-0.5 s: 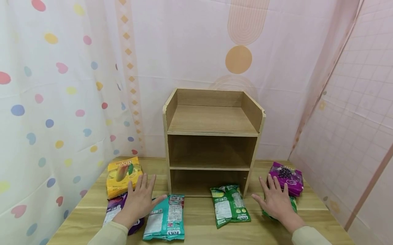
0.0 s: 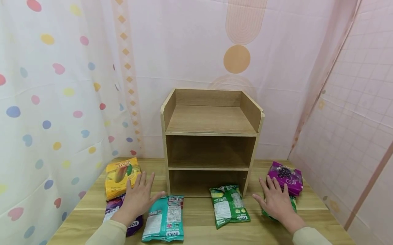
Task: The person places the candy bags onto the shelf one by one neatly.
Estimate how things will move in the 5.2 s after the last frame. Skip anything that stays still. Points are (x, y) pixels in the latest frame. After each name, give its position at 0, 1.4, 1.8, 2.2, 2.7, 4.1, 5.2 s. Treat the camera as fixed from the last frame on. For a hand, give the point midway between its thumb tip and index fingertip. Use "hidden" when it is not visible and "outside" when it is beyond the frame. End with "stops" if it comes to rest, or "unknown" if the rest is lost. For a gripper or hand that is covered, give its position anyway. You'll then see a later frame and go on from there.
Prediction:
green Fox's candy bag: (229, 205) (229, 205) (229, 205) (229, 205) (228, 206) (221, 217) (225, 217)
left hand: (150, 182) (158, 165) (160, 161) stops
right hand: (246, 185) (242, 193) (235, 202) (228, 211) (226, 212) (226, 216) (224, 203)

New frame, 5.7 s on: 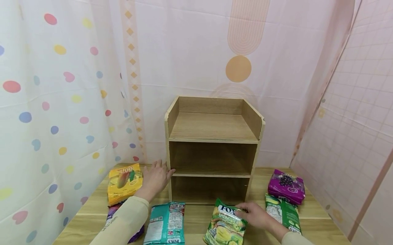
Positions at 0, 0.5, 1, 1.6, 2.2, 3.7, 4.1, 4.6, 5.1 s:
green Fox's candy bag: (227, 225) (225, 226) (225, 227) (225, 227) (224, 227) (221, 220) (220, 213) (220, 206) (223, 196)
right hand: (224, 209) (227, 202) (230, 213) (229, 226) (227, 225) (221, 212) (220, 206) (221, 199) (224, 190)

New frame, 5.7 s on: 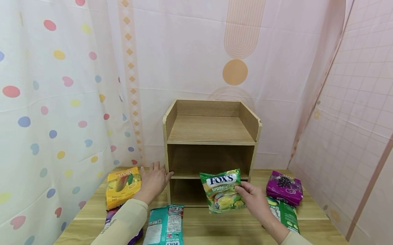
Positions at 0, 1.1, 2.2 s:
green Fox's candy bag: (223, 191) (226, 179) (230, 164)
right hand: (225, 184) (230, 172) (234, 159)

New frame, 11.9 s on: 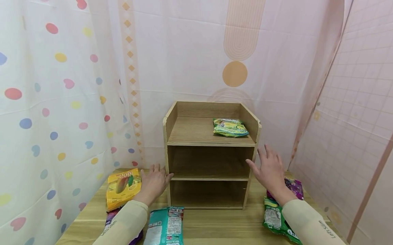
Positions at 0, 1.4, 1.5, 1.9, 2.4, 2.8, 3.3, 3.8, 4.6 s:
teal Fox's candy bag: (165, 229) (165, 229) (165, 229) (165, 229) (165, 229) (165, 229) (166, 228) (169, 226) (179, 217)

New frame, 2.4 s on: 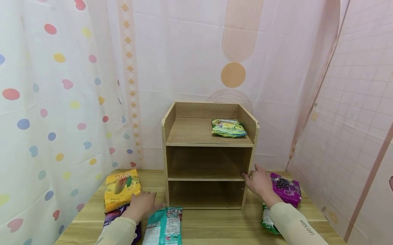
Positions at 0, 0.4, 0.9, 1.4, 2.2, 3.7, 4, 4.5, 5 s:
teal Fox's candy bag: (163, 229) (163, 229) (164, 228) (168, 227) (177, 217) (186, 230) (187, 230) stops
left hand: (152, 199) (148, 213) (149, 216) (151, 212) (164, 197) (180, 220) (182, 225) (187, 235) (186, 235)

